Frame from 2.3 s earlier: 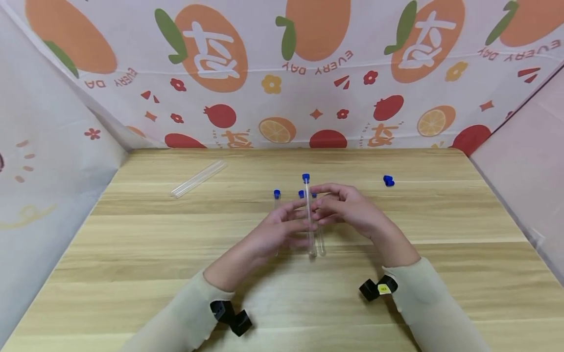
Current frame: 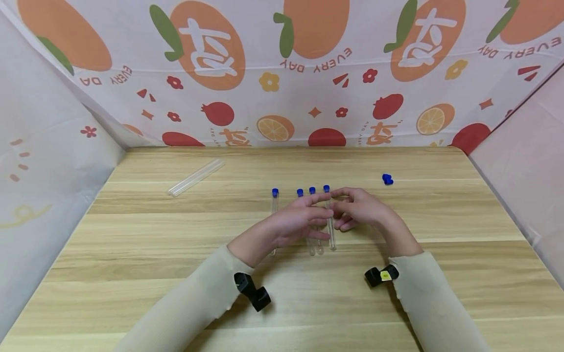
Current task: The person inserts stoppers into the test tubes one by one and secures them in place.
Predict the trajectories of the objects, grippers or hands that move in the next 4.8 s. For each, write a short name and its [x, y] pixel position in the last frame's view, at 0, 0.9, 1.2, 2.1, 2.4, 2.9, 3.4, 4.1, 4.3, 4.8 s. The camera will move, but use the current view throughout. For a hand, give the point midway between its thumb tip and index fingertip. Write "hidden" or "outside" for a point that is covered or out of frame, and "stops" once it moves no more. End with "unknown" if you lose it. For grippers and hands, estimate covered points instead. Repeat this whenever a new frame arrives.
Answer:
blue stopper: [389, 182] [389, 182] [389, 182] [389, 182] [389, 182] [390, 185] [397, 189] [400, 192] [401, 192] [397, 186]
left hand: [318, 203] [248, 180] [201, 168] [177, 177] [178, 181] [179, 184] stops
right hand: [316, 200] [345, 183] [362, 176] [375, 177] [373, 179] [372, 182] [377, 186] [385, 192] [385, 193] [381, 187]

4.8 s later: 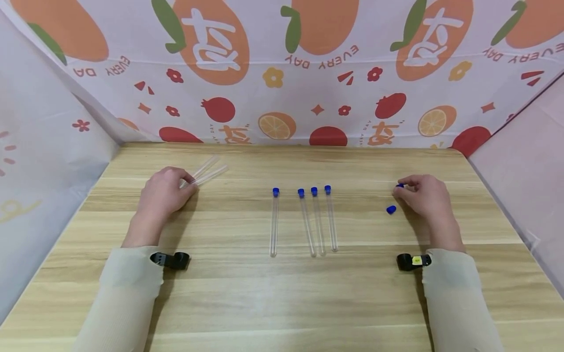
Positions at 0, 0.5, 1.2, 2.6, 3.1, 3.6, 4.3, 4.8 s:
clear test tube: [200, 182] [207, 173] [246, 171] [308, 215] [306, 216] [307, 222] stops
blue stopper: [400, 186] [389, 175] [372, 169] [336, 177] [333, 180] [331, 184] stops
left hand: [178, 184] [185, 178] [227, 179] [288, 220] [290, 220] [291, 223] [294, 226] [295, 230]
right hand: [383, 187] [372, 175] [358, 166] [318, 176] [315, 174] [317, 177] stops

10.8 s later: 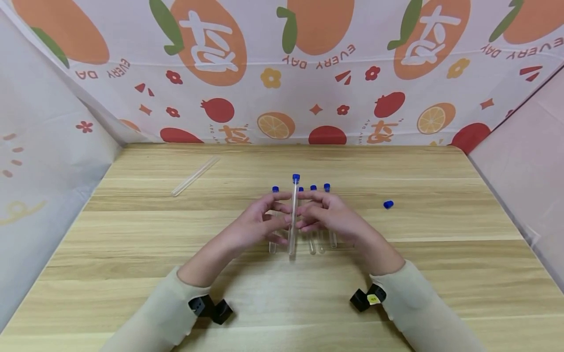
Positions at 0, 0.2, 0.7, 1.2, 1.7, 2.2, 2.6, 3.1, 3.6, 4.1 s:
blue stopper: [296, 178] [295, 179] [294, 182] [291, 185] [291, 192] stops
left hand: [277, 206] [276, 206] [278, 209] [279, 212] [279, 213] [277, 213] [255, 191] [188, 165] [176, 174] [176, 178]
right hand: [284, 202] [283, 203] [283, 203] [281, 207] [281, 209] [283, 207] [304, 190] [347, 175] [368, 182] [369, 197]

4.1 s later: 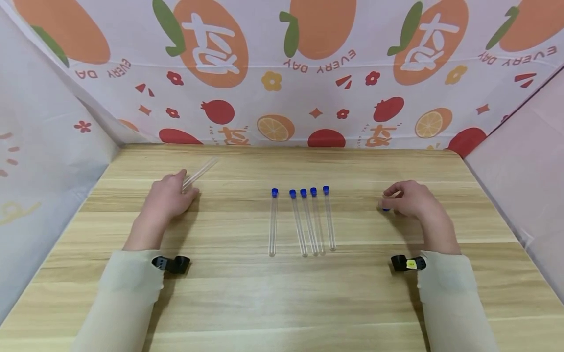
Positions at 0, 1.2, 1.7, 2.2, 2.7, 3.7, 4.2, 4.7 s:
clear test tube: [196, 177] [199, 181] [200, 180] [227, 170] [257, 188] [284, 217] [290, 220] [292, 222]
blue stopper: [386, 208] [385, 206] [381, 202] [371, 195] [358, 190] [336, 188] [333, 182] [326, 190]
left hand: [174, 179] [174, 190] [176, 184] [211, 174] [241, 192] [270, 214] [274, 220] [277, 225]
right hand: [367, 201] [369, 207] [366, 204] [356, 197] [342, 191] [320, 183] [317, 179] [310, 188]

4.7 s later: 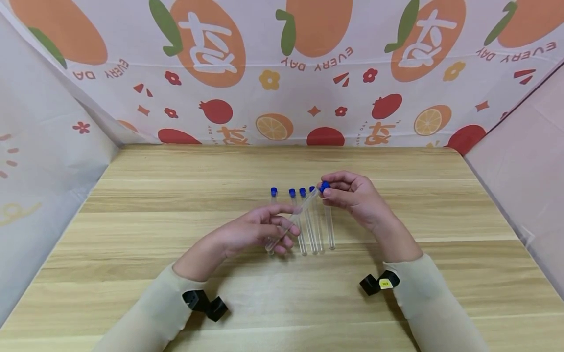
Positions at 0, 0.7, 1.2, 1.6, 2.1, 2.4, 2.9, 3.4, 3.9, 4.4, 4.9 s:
blue stopper: [325, 187] [320, 189] [317, 187] [315, 190] [313, 188] [312, 188] [312, 186] [312, 195] stops
right hand: [309, 186] [304, 188] [302, 187] [301, 188] [299, 186] [298, 188] [297, 187] [299, 196] [297, 188] stops

